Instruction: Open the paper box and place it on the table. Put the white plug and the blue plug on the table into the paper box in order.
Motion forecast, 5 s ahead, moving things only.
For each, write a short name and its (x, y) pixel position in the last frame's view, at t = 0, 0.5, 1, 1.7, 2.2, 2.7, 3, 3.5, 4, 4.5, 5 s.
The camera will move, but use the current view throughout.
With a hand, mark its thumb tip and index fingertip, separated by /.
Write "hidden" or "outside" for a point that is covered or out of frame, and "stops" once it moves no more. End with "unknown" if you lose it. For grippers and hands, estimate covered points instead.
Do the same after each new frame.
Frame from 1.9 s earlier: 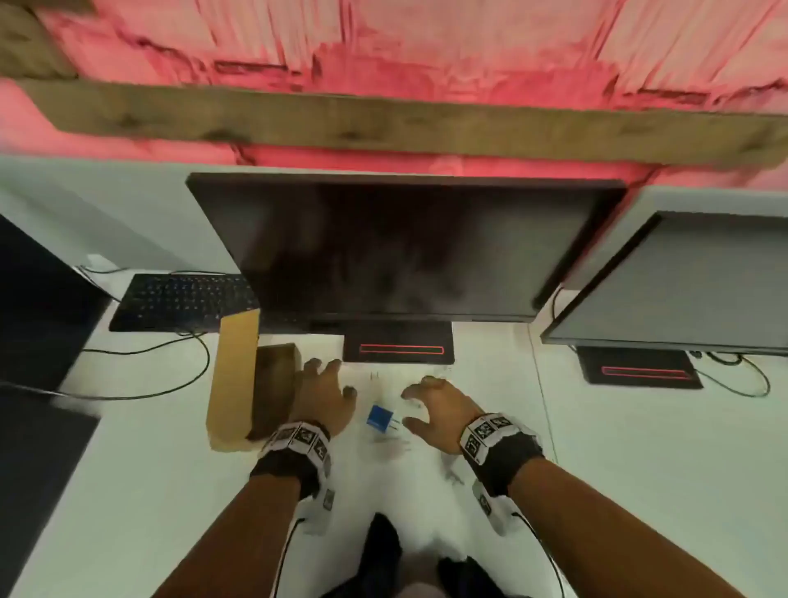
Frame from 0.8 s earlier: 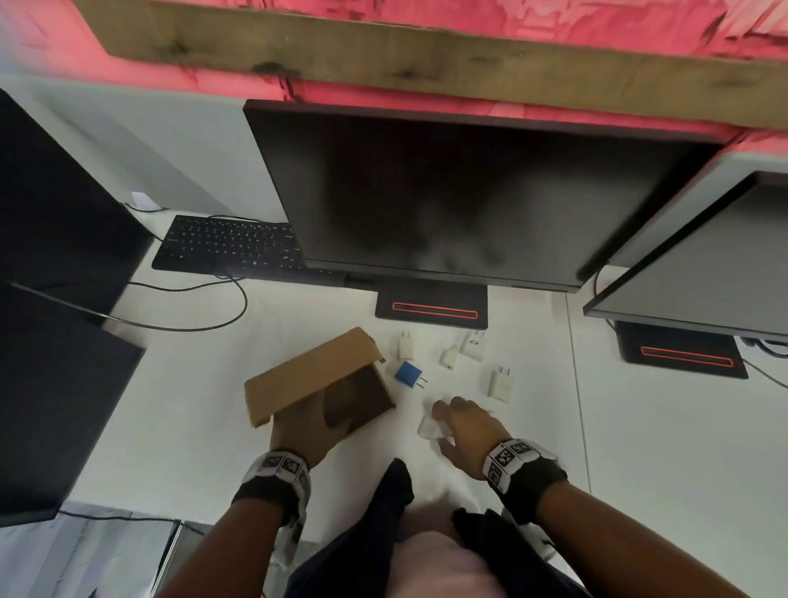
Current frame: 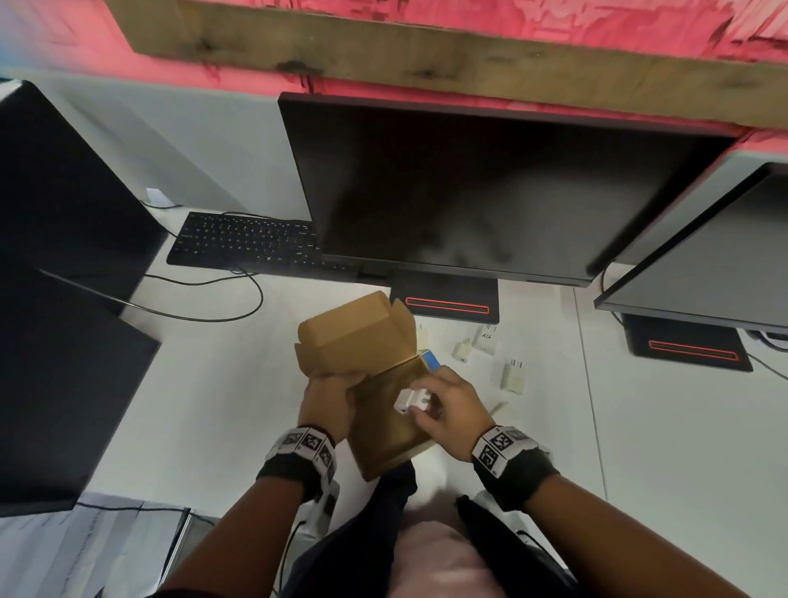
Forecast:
white plug: (411, 401) (388, 418) (363, 421) (347, 412) hidden hidden hidden hidden hidden hidden hidden
white plug: (499, 411) (499, 411) (499, 411) (491, 408) (485, 407) (385, 412) (368, 409) (372, 399) stops
white plug with black marking: (486, 338) (486, 338) (486, 338) (486, 338) (486, 338) (486, 338) (486, 338) (485, 350) (483, 363) (396, 392) (390, 394)
left hand: (348, 392)/(368, 372) (346, 419)/(342, 425) (343, 407)/(349, 409) (336, 408)/(342, 402) (360, 414)/(361, 397) (358, 418)/(359, 404) (364, 430)/(373, 391) (364, 418)/(369, 394) stops
right hand: (414, 411)/(409, 389) (387, 423)/(403, 425) (382, 456)/(371, 434) (473, 396)/(472, 379) (475, 421)/(483, 393) (392, 425)/(391, 409) (387, 423)/(375, 404) (451, 348)/(449, 336) (486, 378)/(482, 354) (391, 400)/(394, 384) (408, 408)/(396, 384)

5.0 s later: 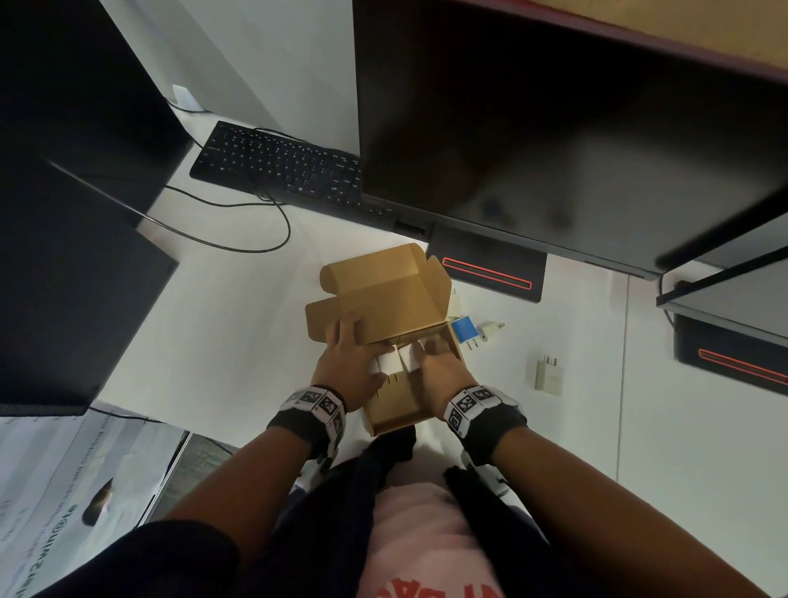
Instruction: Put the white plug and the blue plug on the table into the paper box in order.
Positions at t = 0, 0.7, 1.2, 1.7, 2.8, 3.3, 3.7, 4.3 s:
blue plug: (464, 328) (464, 328) (464, 328) hidden (464, 330) (475, 349) (478, 357) (412, 379)
white plug: (549, 376) (522, 363) (506, 356) (440, 346) stops
left hand: (384, 379)/(388, 353) (387, 375)/(402, 358) (397, 376)/(404, 359) (392, 377)/(402, 358) (388, 374)/(402, 348) (369, 375)/(391, 351) stops
right hand: (428, 374)/(418, 347) (498, 348)/(503, 330) (492, 362)/(497, 334) (438, 353)/(436, 339) (471, 344)/(463, 329) (475, 366)/(476, 355) (477, 364)/(479, 360) (409, 397)/(412, 373)

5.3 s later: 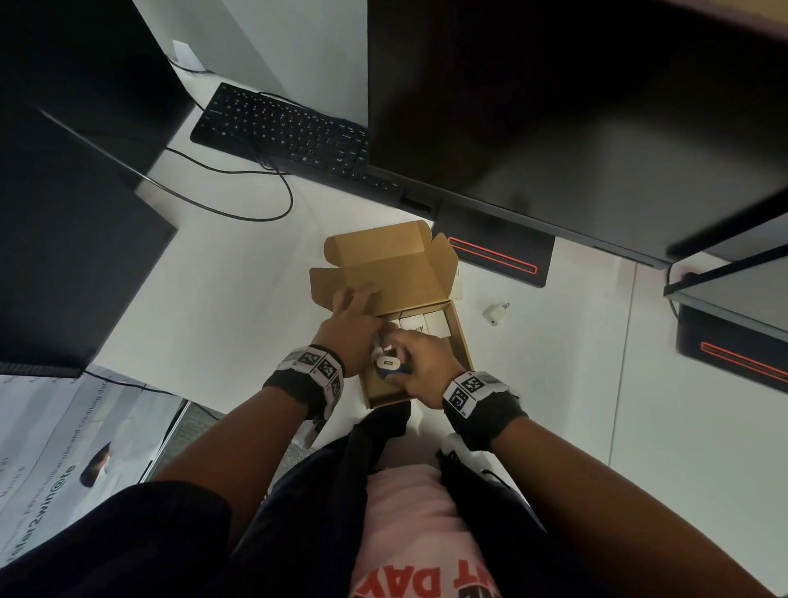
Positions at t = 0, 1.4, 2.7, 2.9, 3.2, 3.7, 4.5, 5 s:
blue plug: (392, 365) (380, 385) stops
small white plug: (496, 313) (496, 313) (396, 374) stops
slim white plug: (457, 287) (457, 287) (457, 287) (457, 287) (457, 287) (460, 295) (465, 306) (438, 342)
left hand: (372, 345)/(386, 339) (363, 346)/(389, 330) (364, 347)/(390, 331) (364, 348)/(390, 332) (363, 347)/(390, 330) (398, 363)/(394, 329) stops
right hand: (390, 378)/(387, 358) (413, 343)/(410, 353) (403, 385)/(402, 381) (406, 381)/(399, 371) (406, 383)/(396, 368) (448, 320)/(451, 317) (462, 320)/(460, 299) (429, 355)/(433, 326)

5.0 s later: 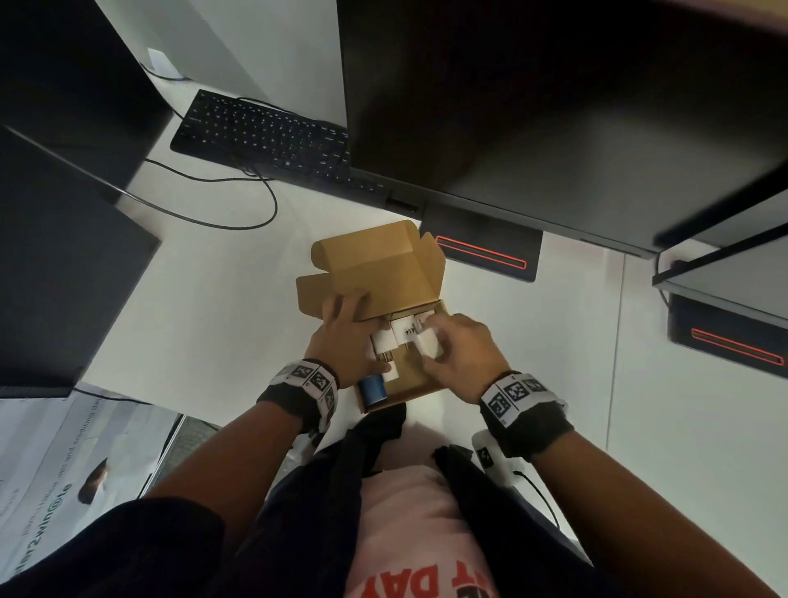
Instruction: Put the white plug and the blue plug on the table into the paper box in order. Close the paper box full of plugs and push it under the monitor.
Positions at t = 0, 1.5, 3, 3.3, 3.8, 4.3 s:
brown cardboard box: (387, 313) (385, 311) (443, 400) (481, 373) (511, 366) (512, 350)
slim white plug: (428, 343) (406, 370) hidden hidden hidden hidden
left hand: (390, 369)/(387, 329) (314, 313)/(321, 347) (387, 397)/(380, 371) (434, 359)/(428, 378) (485, 375)/(473, 373) (490, 374)/(465, 340)
right hand: (421, 356)/(423, 327) (441, 265)/(458, 265) (496, 372)/(492, 357) (517, 400)/(529, 396) (554, 393)/(561, 403) (554, 388)/(566, 385)

